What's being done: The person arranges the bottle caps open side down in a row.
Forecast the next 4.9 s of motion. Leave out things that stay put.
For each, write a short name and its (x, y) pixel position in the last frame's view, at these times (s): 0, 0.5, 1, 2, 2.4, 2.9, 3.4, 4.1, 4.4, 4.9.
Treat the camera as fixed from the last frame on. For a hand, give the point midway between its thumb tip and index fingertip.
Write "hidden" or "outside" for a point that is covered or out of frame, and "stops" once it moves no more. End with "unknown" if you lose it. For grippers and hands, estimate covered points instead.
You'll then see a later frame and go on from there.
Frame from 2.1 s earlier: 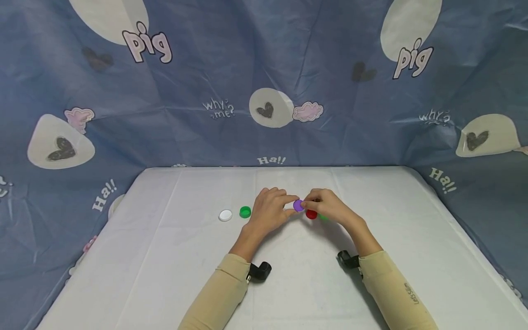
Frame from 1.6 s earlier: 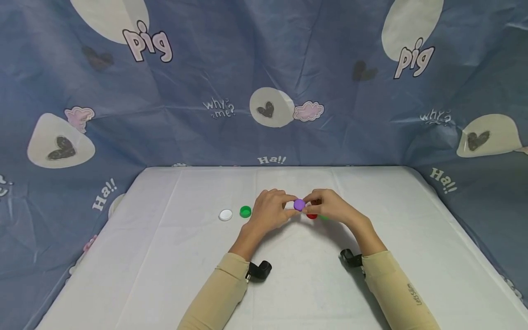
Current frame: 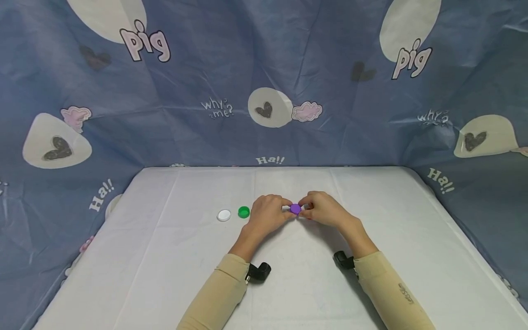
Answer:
left hand: (289, 211) (288, 213) (288, 214) (274, 214) (272, 214) (272, 214) (272, 210) (272, 206) stops
right hand: (293, 211) (292, 214) (293, 215) (281, 214) (278, 214) (277, 213) (275, 211) (276, 210) (276, 209) (277, 203)

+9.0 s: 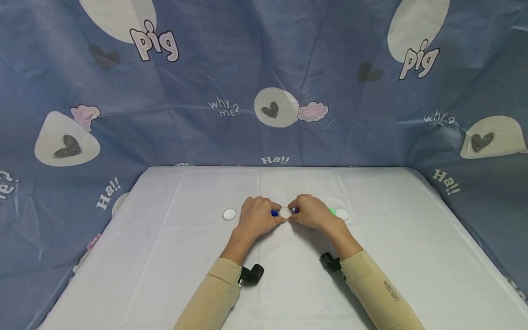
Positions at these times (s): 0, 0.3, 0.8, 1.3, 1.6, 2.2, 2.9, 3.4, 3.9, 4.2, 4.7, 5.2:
dark blue bottle cap: (275, 214) (275, 214) (275, 214) (275, 214) (269, 215) (269, 214) (271, 207) stops
left hand: (278, 214) (278, 214) (277, 214) (269, 215) (266, 215) (266, 214) (266, 207) stops
right hand: (282, 214) (282, 214) (281, 212) (274, 212) (268, 216) (268, 215) (269, 208) stops

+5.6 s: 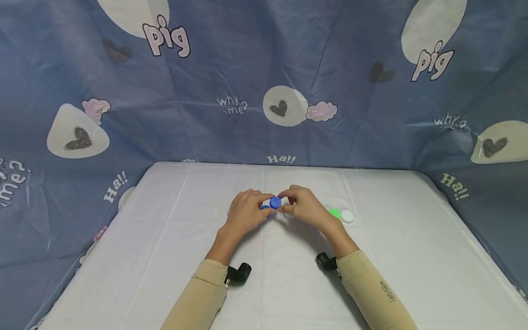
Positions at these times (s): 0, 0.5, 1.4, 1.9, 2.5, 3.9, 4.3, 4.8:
left hand: (270, 203) (269, 204) (270, 210) (270, 212) (269, 211) (262, 212) (261, 206) (262, 206)
right hand: (272, 204) (273, 205) (274, 211) (275, 213) (275, 212) (264, 212) (263, 207) (264, 207)

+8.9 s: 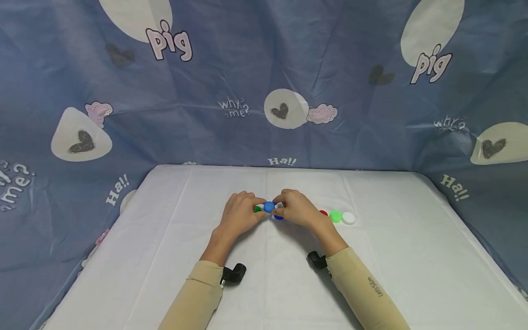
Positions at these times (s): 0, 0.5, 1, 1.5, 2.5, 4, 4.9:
dark green bottle cap: (257, 210) (257, 210) (257, 210) (257, 210) (253, 211) (255, 205) (254, 199)
left hand: (263, 208) (262, 211) (261, 213) (260, 212) (249, 212) (250, 205) (248, 204)
right hand: (266, 209) (266, 212) (266, 213) (264, 210) (250, 211) (252, 205) (251, 202)

